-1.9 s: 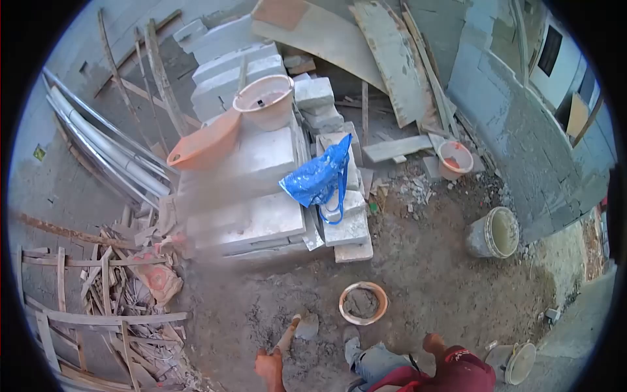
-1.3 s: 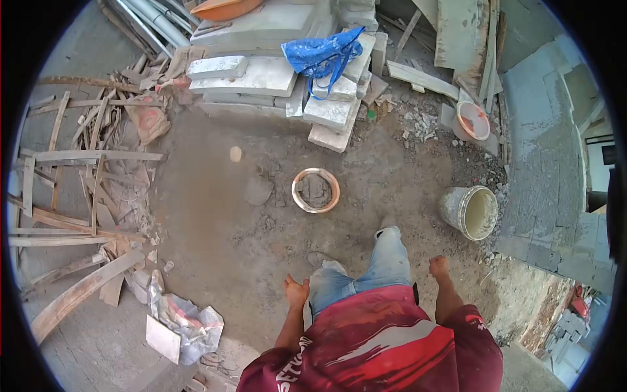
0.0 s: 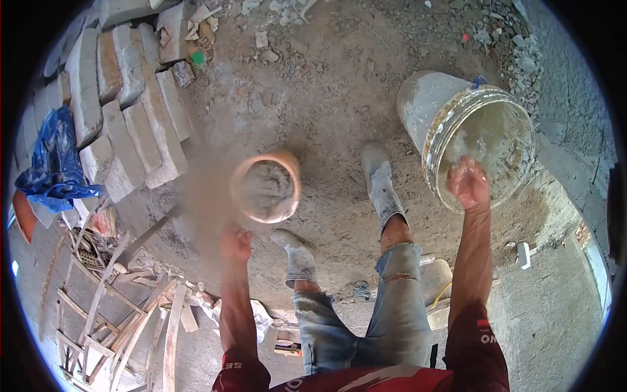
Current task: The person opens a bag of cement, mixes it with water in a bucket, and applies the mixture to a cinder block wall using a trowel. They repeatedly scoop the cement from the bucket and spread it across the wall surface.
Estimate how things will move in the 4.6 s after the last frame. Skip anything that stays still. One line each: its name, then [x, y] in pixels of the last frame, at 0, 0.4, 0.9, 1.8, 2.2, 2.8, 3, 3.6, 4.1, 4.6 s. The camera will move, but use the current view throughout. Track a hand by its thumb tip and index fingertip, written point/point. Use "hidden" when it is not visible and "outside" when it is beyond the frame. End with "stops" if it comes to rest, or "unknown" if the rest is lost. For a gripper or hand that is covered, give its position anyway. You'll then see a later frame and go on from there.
orange mortar bucket: [266, 188] [365, 109] [366, 109] [366, 109] [366, 109] hidden hidden hidden hidden hidden
left hand: [229, 215]/[233, 221] [330, 130]/[336, 135] [379, 122]/[377, 118] [397, 129]/[419, 131] [244, 309]/[251, 301] [298, 358]/[311, 354] [301, 331]/[310, 325] [252, 355]/[257, 350] [250, 336]/[255, 333] [252, 360]/[254, 356]
right hand: [473, 163]/[462, 164] [483, 135]/[478, 135] [456, 158]/[440, 149] [397, 196]/[399, 179] [350, 238]/[345, 190] [188, 314]/[192, 296] [168, 318]/[161, 307] [176, 310]/[176, 305] [190, 317]/[188, 313] [214, 333]/[211, 328]

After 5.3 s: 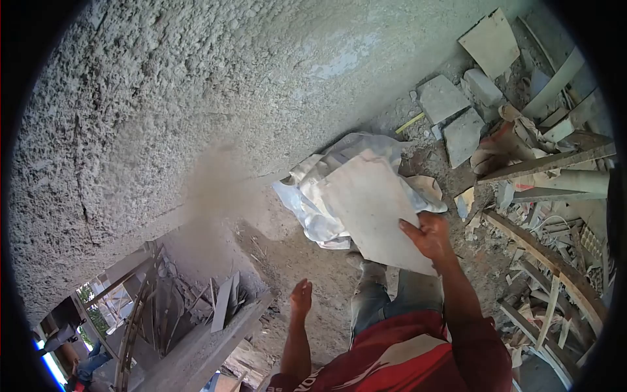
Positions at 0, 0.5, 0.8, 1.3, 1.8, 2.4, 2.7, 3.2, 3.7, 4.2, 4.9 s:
square white tile: [377, 213] [441, 152] [448, 140] stops
white plastic sack: [321, 201] [321, 201] [346, 169] [330, 231] [315, 243] [314, 249] [313, 252] [312, 257] stops
brown paper cement bag: hidden hidden hidden [319, 180] [322, 189] [326, 184] [325, 187] [306, 201] [327, 185] [324, 188] [309, 206]
left hand: [310, 284]/[304, 279] [314, 184]/[303, 170] [304, 179]/[303, 173] [332, 259]/[330, 250] [336, 263]/[332, 256] [338, 267]/[334, 258] [338, 269]/[334, 258] stops
right hand: [403, 225]/[419, 230] [456, 166]/[464, 166] [435, 164]/[444, 152] [340, 191]/[340, 189] [361, 173]/[368, 169] [341, 199]/[342, 193] [341, 183]/[338, 171] [305, 168]/[311, 164] [341, 182]/[341, 171] [345, 191]/[348, 180] [310, 233]/[308, 230]

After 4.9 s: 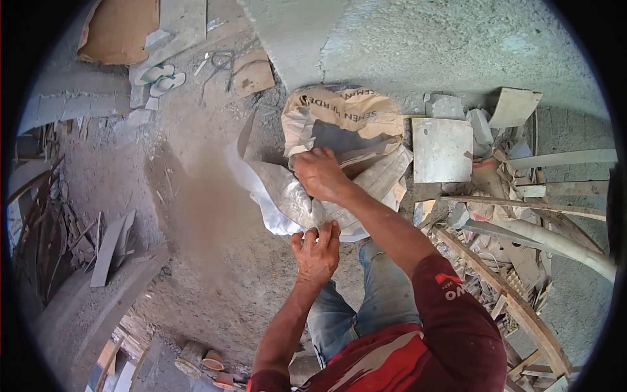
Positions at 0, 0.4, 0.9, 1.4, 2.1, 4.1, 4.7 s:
white plastic sack: [313, 208] [311, 206] [306, 206] [313, 206] [331, 218] hidden hidden
wooden-handled trowel: hidden hidden hidden hidden hidden [181, 342] [193, 381]
left hand: [334, 237]/[334, 225] [328, 237]/[331, 223] [331, 238]/[333, 224] [332, 236]/[333, 224] [329, 248]/[332, 236] [279, 377]/[281, 374] [263, 369]/[267, 368]
right hand: [301, 172]/[300, 167] [327, 141]/[327, 142] [300, 126]/[303, 119] [315, 131]/[315, 128] [398, 171]/[397, 163] [182, 343]/[182, 342] [191, 383]/[190, 380]

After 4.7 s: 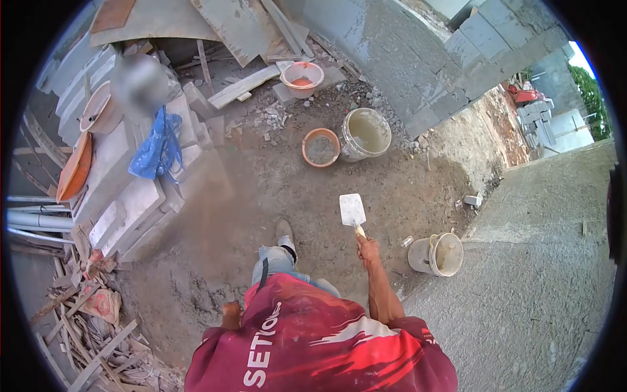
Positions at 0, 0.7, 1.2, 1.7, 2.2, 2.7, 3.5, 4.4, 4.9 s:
wooden-handled trowel: [354, 216] [342, 136] [320, 153] [321, 125] [321, 125] [313, 129] [312, 132] [310, 135] [314, 131]
left hand: [240, 309]/[235, 305] [291, 134]/[288, 137] [310, 149]/[314, 155] [316, 122]/[315, 125] [308, 127]/[307, 129] [276, 134]/[270, 128] unknown
right hand: [357, 234]/[357, 239] [345, 139]/[347, 144] [316, 156]/[318, 160] [367, 139]/[364, 141] [327, 117]/[324, 121] [311, 132]/[310, 136] [320, 140]/[324, 140] [306, 136]/[307, 138] [317, 139]/[322, 138]

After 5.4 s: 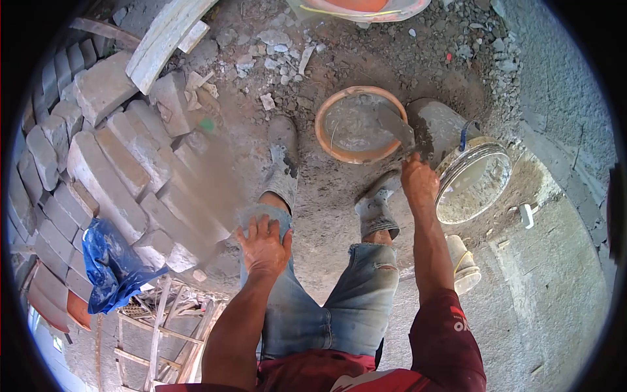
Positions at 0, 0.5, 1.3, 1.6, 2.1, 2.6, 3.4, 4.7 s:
orange mortar bucket: [361, 124] [361, 124] [361, 124] [361, 124] [361, 124] [361, 124] [342, 140] outside
wooden-handled trowel: [400, 132] [382, 133] [367, 145] [363, 146] [388, 155] [371, 151] [393, 160] [473, 1]
pink bucket with yellow handle: [362, 7] [362, 7] [362, 7] [362, 7] [362, 7] [362, 7] [362, 7] outside
left hand: [288, 233]/[275, 222] [289, 232]/[274, 222] [293, 236]/[277, 224] [298, 238]/[280, 225] [296, 237]/[279, 224] [293, 238]/[274, 222] [365, 162]/[362, 182] unknown
right hand: [406, 162]/[415, 161] [387, 171]/[398, 164] [370, 169]/[377, 167] [367, 166]/[375, 162] [386, 165]/[394, 162] [369, 158]/[371, 153] [387, 178]/[396, 173] outside/[421, 6]

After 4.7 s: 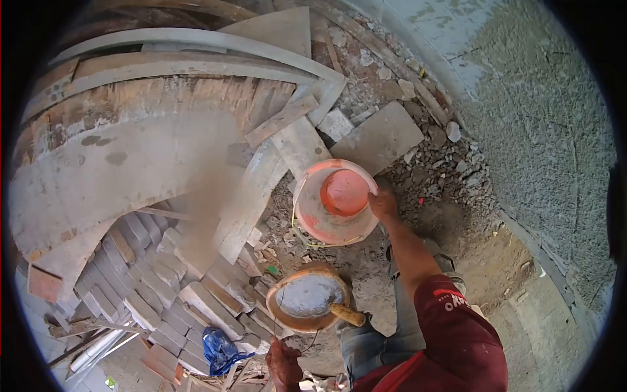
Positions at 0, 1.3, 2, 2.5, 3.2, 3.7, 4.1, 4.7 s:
orange mortar bucket: [309, 298] [374, 150] stops
wooden-handled trowel: [341, 311] [395, 155] [392, 157] [366, 163] [373, 155] [364, 161] [378, 166] [382, 165]
pink bucket with yellow handle: [336, 202] [447, 207] stops
left hand: [271, 339]/[284, 351] [378, 154]/[381, 167] [362, 289]/[343, 277] [372, 274]/[356, 264] [374, 273]/[358, 265] [375, 272]/[359, 266] [376, 272]/[361, 267] [381, 271]/[365, 265]
right hand: [372, 199]/[381, 196] [399, 172]/[402, 164] [400, 165]/[404, 156] [411, 167]/[411, 155] [417, 160]/[418, 148] [420, 161]/[420, 148] [407, 177]/[411, 168] [405, 175]/[409, 166]

